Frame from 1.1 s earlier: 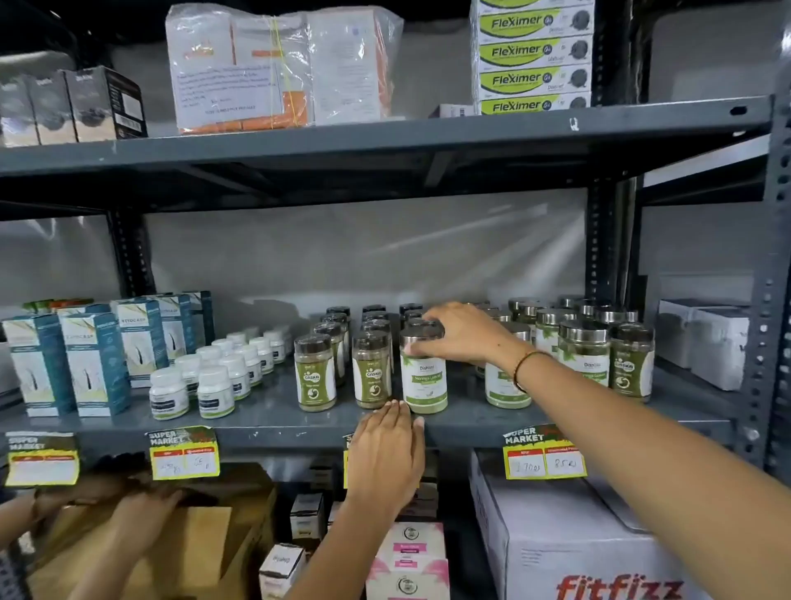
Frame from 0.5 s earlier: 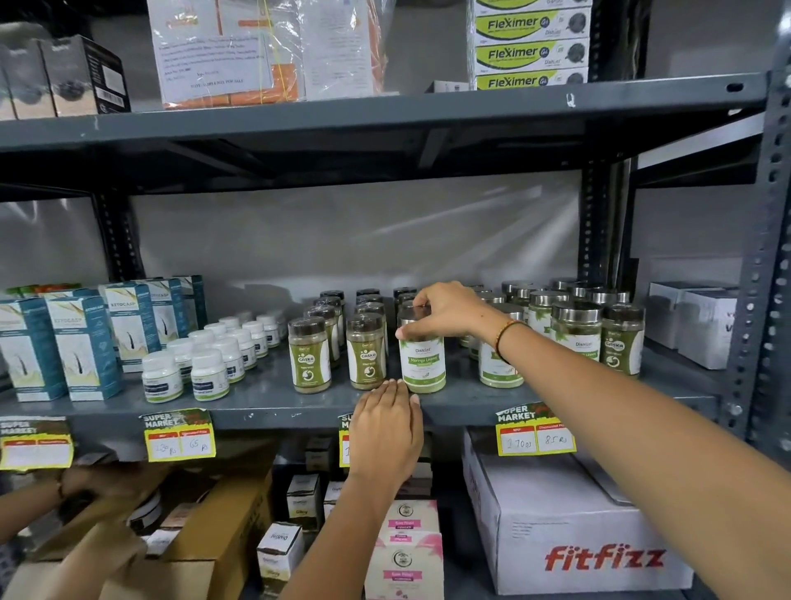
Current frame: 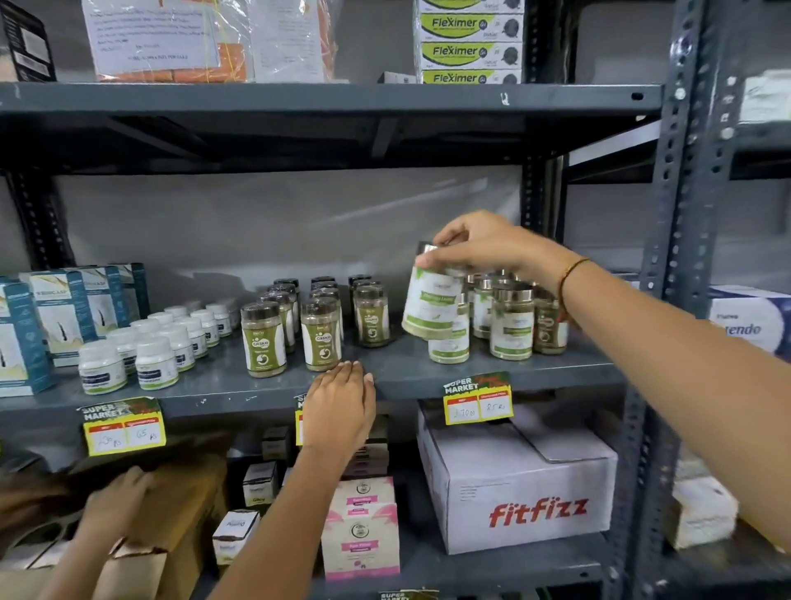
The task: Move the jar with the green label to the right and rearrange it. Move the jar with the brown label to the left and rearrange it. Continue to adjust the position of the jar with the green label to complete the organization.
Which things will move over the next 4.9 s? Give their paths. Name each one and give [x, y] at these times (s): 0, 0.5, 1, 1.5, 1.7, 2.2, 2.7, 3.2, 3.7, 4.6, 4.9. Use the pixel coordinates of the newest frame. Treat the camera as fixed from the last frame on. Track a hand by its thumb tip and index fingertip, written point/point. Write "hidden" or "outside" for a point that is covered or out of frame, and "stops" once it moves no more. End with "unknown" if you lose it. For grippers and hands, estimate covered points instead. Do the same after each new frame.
jar with white and green label: [434, 293] [589, 306] [594, 318] stops
jar with olive-brown label: [551, 322] [551, 322] [551, 322] [551, 322] [551, 322] [550, 321] [542, 270] [422, 245] [380, 326] [373, 331] [373, 331]
right hand: [416, 261]/[432, 252] [555, 280]/[591, 275] [568, 306]/[592, 290] [563, 305]/[589, 278] [553, 295]/[565, 259] [544, 307]/[538, 285] [539, 265]/[530, 239] [430, 233]/[420, 203] [381, 312]/[364, 289] [400, 284]/[394, 261] [498, 262]/[494, 256]

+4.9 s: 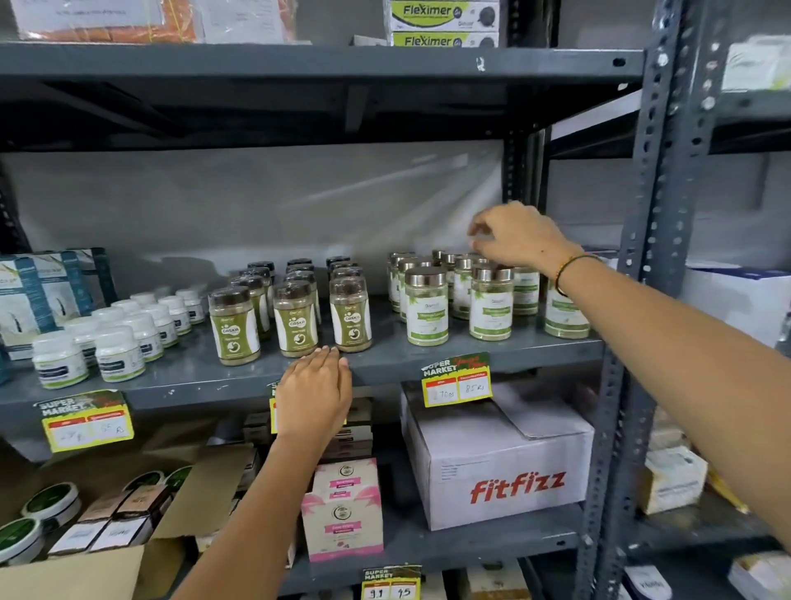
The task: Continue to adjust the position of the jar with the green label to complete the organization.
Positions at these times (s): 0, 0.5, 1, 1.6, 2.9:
jar with white and green label: [566, 309] [570, 303] [553, 300] [551, 300] [544, 307]
right hand: [476, 241]/[472, 234] [542, 272]/[568, 263] [533, 280]/[541, 265] [521, 266]/[531, 244] [423, 247]/[439, 215]

